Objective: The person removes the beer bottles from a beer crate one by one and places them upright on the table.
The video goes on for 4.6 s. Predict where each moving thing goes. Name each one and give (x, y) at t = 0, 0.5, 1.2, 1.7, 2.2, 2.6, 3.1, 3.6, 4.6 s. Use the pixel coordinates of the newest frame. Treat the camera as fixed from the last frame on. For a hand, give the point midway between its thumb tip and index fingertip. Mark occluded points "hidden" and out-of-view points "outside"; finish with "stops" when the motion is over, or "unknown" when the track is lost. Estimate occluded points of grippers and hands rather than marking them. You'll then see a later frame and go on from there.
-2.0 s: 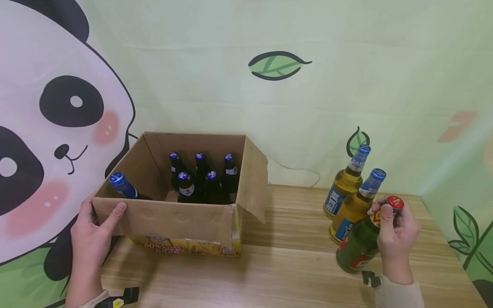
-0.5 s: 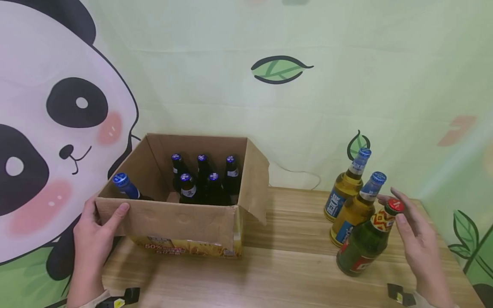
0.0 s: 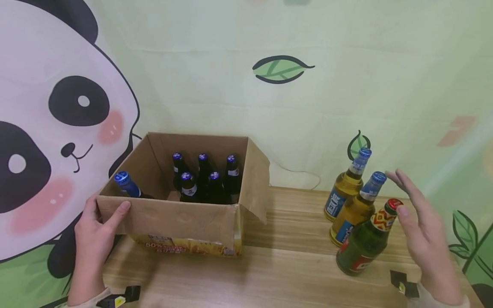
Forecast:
golden beer bottle with blue cap: (132, 189) (132, 189) (132, 189) (135, 189) (141, 190) (146, 188) (144, 181) (151, 175) (179, 151)
right hand: (384, 184) (296, 171) (121, 143) (135, 186) (138, 191) (139, 185) (132, 161) (135, 145) (162, 95)

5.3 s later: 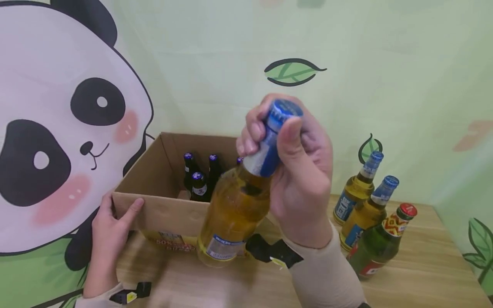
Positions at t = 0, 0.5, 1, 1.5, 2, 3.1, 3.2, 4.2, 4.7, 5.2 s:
golden beer bottle with blue cap: (240, 197) (275, 247) (315, 272) (351, 286) (386, 289) (393, 283) (393, 283) (392, 285) (399, 287) (399, 287)
right hand: (266, 123) (291, 200) (316, 227) (356, 239) (391, 247) (400, 235) (400, 235) (402, 234) (404, 226) (391, 224)

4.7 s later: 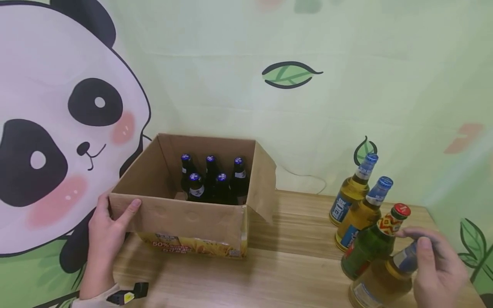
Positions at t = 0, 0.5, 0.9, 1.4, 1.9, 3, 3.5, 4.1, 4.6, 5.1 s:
dark beer bottle with purple cap: (223, 192) (223, 192) (223, 192) (223, 192) (221, 191) (217, 193) (218, 191) (219, 181) (251, 158) (276, 209)
right hand: (398, 226) (386, 223) (292, 201) (208, 172) (218, 184) (208, 183) (208, 177) (213, 156) (258, 104) (282, 159)

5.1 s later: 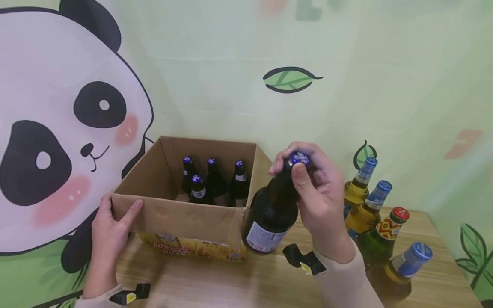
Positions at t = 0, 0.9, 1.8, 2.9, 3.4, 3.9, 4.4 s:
dark beer bottle with purple cap: (274, 210) (289, 252) (294, 250) (305, 224) (309, 213) (310, 210) (310, 207)
right hand: (281, 160) (291, 215) (292, 216) (302, 190) (307, 180) (308, 177) (309, 173)

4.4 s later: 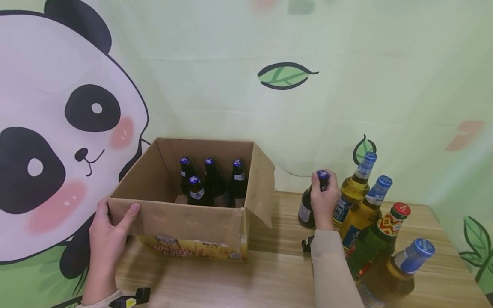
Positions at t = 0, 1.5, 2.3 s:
right hand: (309, 171) (273, 135) (174, 146)

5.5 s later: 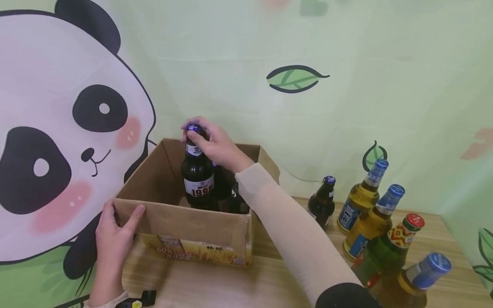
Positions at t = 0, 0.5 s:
dark beer bottle with purple cap and white neck label: (198, 173) (213, 145)
right hand: (187, 134) (223, 85)

